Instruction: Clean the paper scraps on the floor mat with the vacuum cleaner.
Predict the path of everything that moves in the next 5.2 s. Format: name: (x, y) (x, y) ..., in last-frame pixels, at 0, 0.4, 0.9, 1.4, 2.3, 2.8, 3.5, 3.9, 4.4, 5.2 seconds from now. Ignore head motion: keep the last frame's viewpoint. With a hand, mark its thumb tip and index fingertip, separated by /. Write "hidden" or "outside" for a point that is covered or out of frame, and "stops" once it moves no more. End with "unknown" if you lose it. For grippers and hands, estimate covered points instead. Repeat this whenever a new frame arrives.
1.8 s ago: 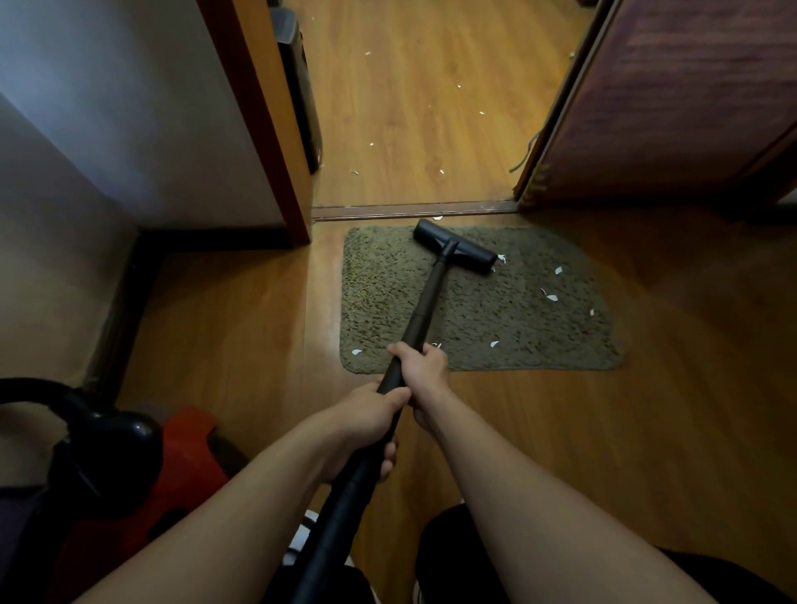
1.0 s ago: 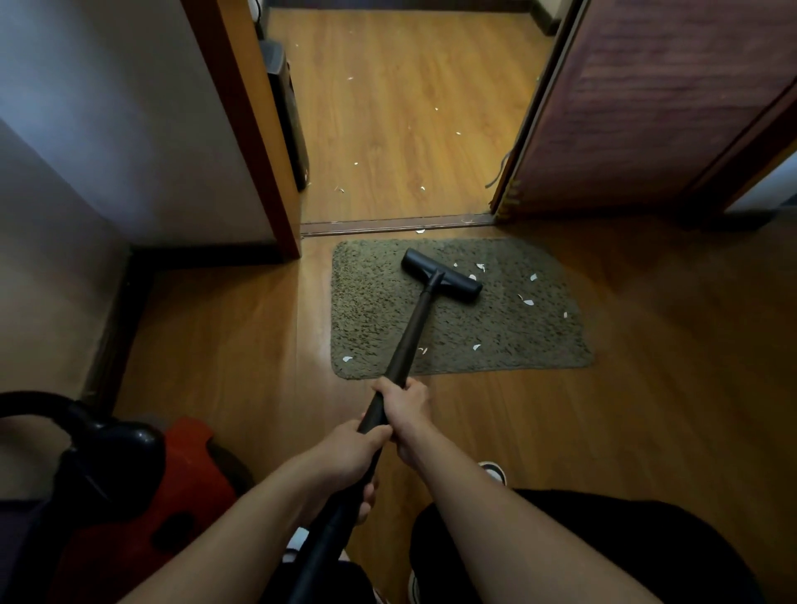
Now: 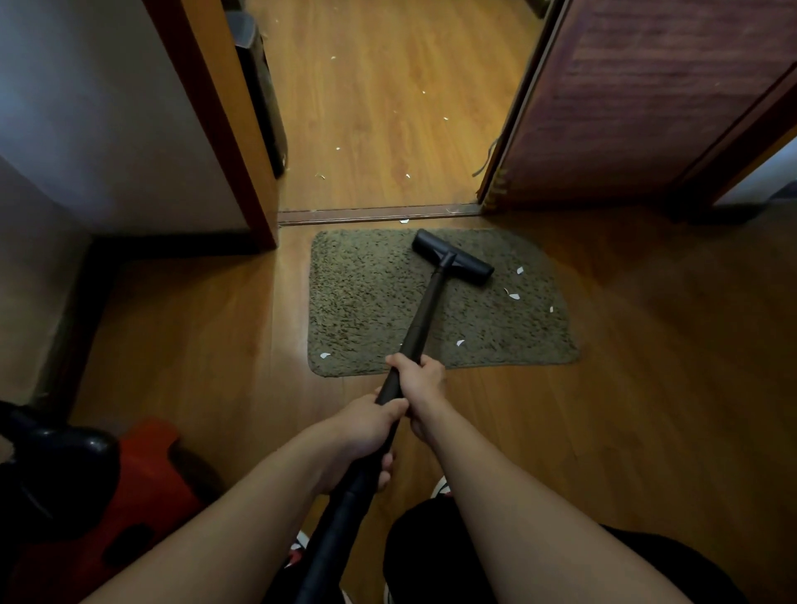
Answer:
black vacuum wand with floor nozzle: (408, 354) (431, 325) (422, 343) (355, 413) (396, 329) (422, 320) (390, 423) (407, 396) (445, 332) (416, 356)
left hand: (407, 401)/(408, 409) (431, 365)/(430, 377) (414, 390)/(413, 399) (333, 494)/(328, 505) (390, 371)/(389, 382) (416, 360)/(413, 373) (368, 498)/(361, 505) (396, 463)/(393, 470) (446, 376)/(441, 392) (412, 412)/(409, 420)
right hand: (384, 361)/(388, 367) (405, 331)/(410, 339) (395, 349)/(399, 357) (327, 425)/(337, 424) (372, 335)/(378, 343) (394, 324)/(401, 333) (364, 426)/(370, 426) (382, 400)/(386, 402) (416, 338)/(422, 347) (390, 364)/(396, 368)

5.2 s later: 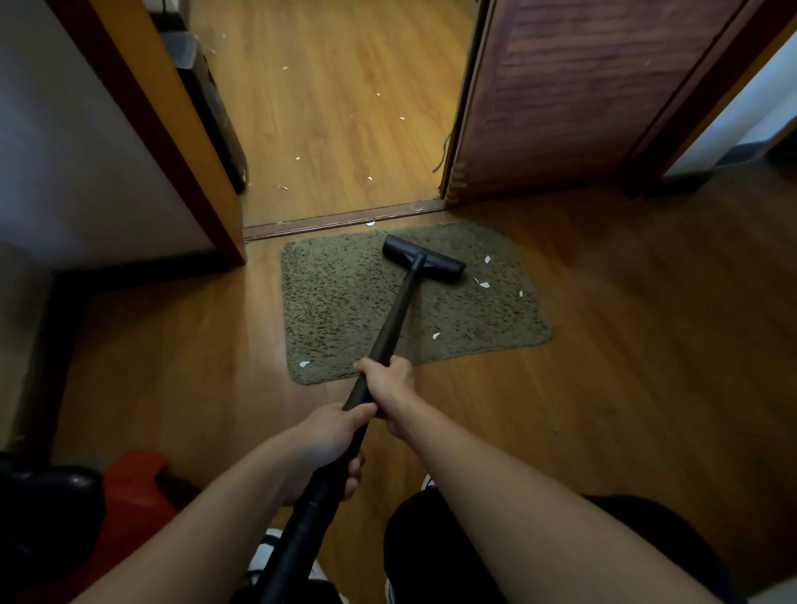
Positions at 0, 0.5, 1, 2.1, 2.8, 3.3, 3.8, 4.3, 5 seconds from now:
black vacuum wand with floor nozzle: (380, 354) (364, 410) (446, 402) (456, 328) (430, 428) (467, 392) (489, 357) (463, 383) (337, 481)
left hand: (376, 407)/(376, 415) (348, 484)/(344, 496) (440, 468)/(437, 474) (454, 370)/(446, 389) (415, 502)/(409, 509) (462, 446)/(454, 458) (486, 399)/(475, 421) (451, 436)/(444, 450) (294, 588)/(282, 599)
right hand: (358, 364)/(366, 367) (342, 420)/(350, 418) (417, 409)/(422, 410) (429, 336)/(435, 342) (402, 434)/(411, 435) (441, 393)/(446, 395) (464, 359)/(468, 367) (433, 386)/(438, 391) (298, 488)/(319, 484)

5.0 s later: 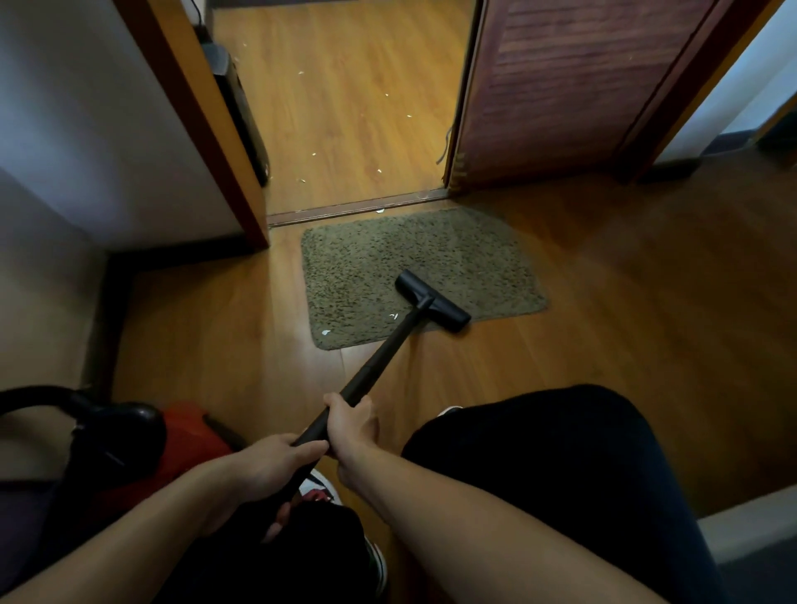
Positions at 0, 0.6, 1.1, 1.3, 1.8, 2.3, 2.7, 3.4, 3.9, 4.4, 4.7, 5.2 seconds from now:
black vacuum wand with floor nozzle: (355, 390) (291, 410) (311, 382) (345, 357) (352, 358) (296, 443) (321, 416) (380, 363) (315, 448) (310, 453) (332, 420) (355, 395)
left hand: (325, 450)/(315, 463) (255, 483)/(246, 503) (286, 442)/(279, 467) (331, 402)/(326, 416) (339, 405)/(335, 419) (267, 528)/(268, 550) (300, 486)/(299, 497) (371, 410)/(370, 423) (295, 527)/(301, 555) (296, 526)/(299, 529) (324, 480)/(325, 486) (351, 443)/(348, 444)
right hand: (325, 397)/(340, 401) (264, 417)/(278, 421) (286, 389)/(298, 396) (324, 366)/(332, 370) (336, 369)/(342, 372) (274, 452)/(287, 452) (298, 428)/(306, 434) (357, 374)/(365, 379) (296, 459)/(305, 461) (289, 466)/(303, 460) (309, 435)/(325, 424) (337, 406)/(351, 396)

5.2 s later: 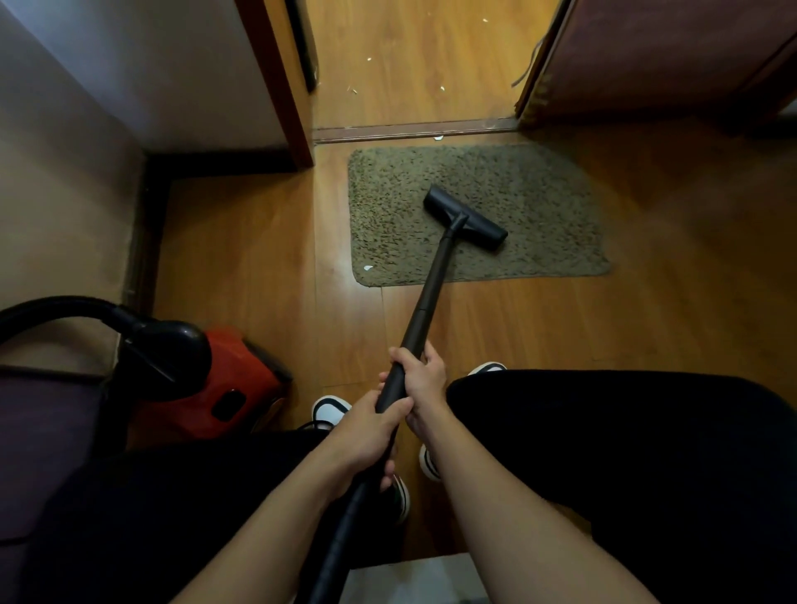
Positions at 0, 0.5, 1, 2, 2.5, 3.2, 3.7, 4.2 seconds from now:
black vacuum wand with floor nozzle: (412, 344) (363, 403) (394, 384) (381, 387) (326, 413) (333, 394) (407, 334) (312, 406)
left hand: (410, 396)/(404, 395) (346, 473)/(347, 468) (383, 450)/(384, 437) (365, 455)/(367, 448) (306, 493)/(310, 497) (317, 464)/(324, 469) (403, 387)/(399, 389) (292, 484)/(300, 494)
right hand: (389, 352)/(403, 343) (334, 412)/(358, 396) (368, 396)/(380, 386) (353, 402)/(368, 394) (295, 431)/(324, 404) (308, 411)/(319, 401) (385, 347)/(395, 346) (286, 422)/(298, 411)

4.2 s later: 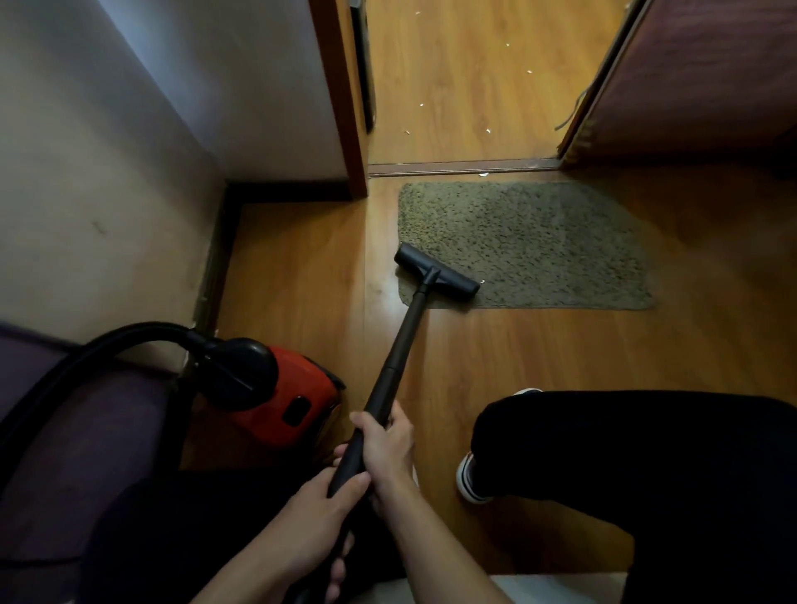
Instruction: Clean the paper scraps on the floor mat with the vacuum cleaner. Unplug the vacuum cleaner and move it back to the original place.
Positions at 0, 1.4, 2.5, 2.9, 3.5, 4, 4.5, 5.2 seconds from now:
black vacuum wand with floor nozzle: (379, 403) (464, 346) (478, 337) (514, 307) (420, 353) (374, 345) (357, 308) (332, 282)
left hand: (366, 467)/(370, 479) (458, 391)/(453, 397) (474, 379)/(466, 384) (516, 344)/(510, 353) (405, 405)/(397, 414) (358, 381)/(331, 380) (357, 338)/(320, 331) (322, 300)/(311, 285)
right hand: (352, 418)/(362, 409) (440, 357)/(448, 357) (452, 350)/(462, 350) (490, 320)/(499, 321) (391, 367)/(402, 365) (364, 328)/(378, 340) (359, 350)/(337, 300) (311, 318)/(309, 301)

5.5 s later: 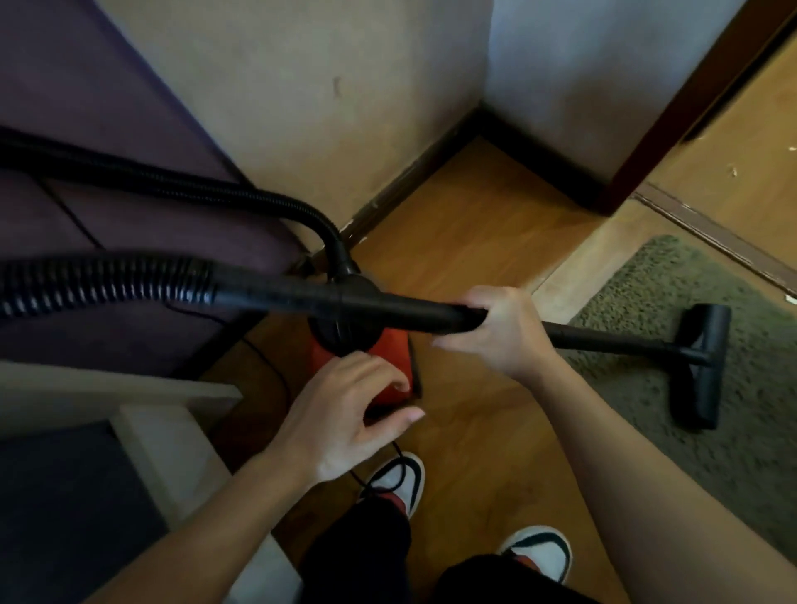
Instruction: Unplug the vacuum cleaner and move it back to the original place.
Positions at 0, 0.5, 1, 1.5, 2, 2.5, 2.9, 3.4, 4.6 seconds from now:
black vacuum wand with floor nozzle: (473, 321) (439, 344) (441, 349) (444, 356) (441, 361) (415, 398) (339, 412) (167, 218) (165, 115)
left hand: (421, 406)/(407, 387) (370, 464)/(344, 413) (388, 444)/(362, 389) (392, 442)/(363, 387) (344, 417)/(317, 358) (121, 380)/(125, 341) unknown
right hand: (432, 340)/(443, 324) (413, 367)/(422, 336) (409, 371)/(413, 342) (405, 376)/(406, 349) (406, 381)/(411, 352) (389, 390)/(386, 361) (341, 391)/(348, 391) (205, 253)/(216, 242) (155, 155)/(136, 149)

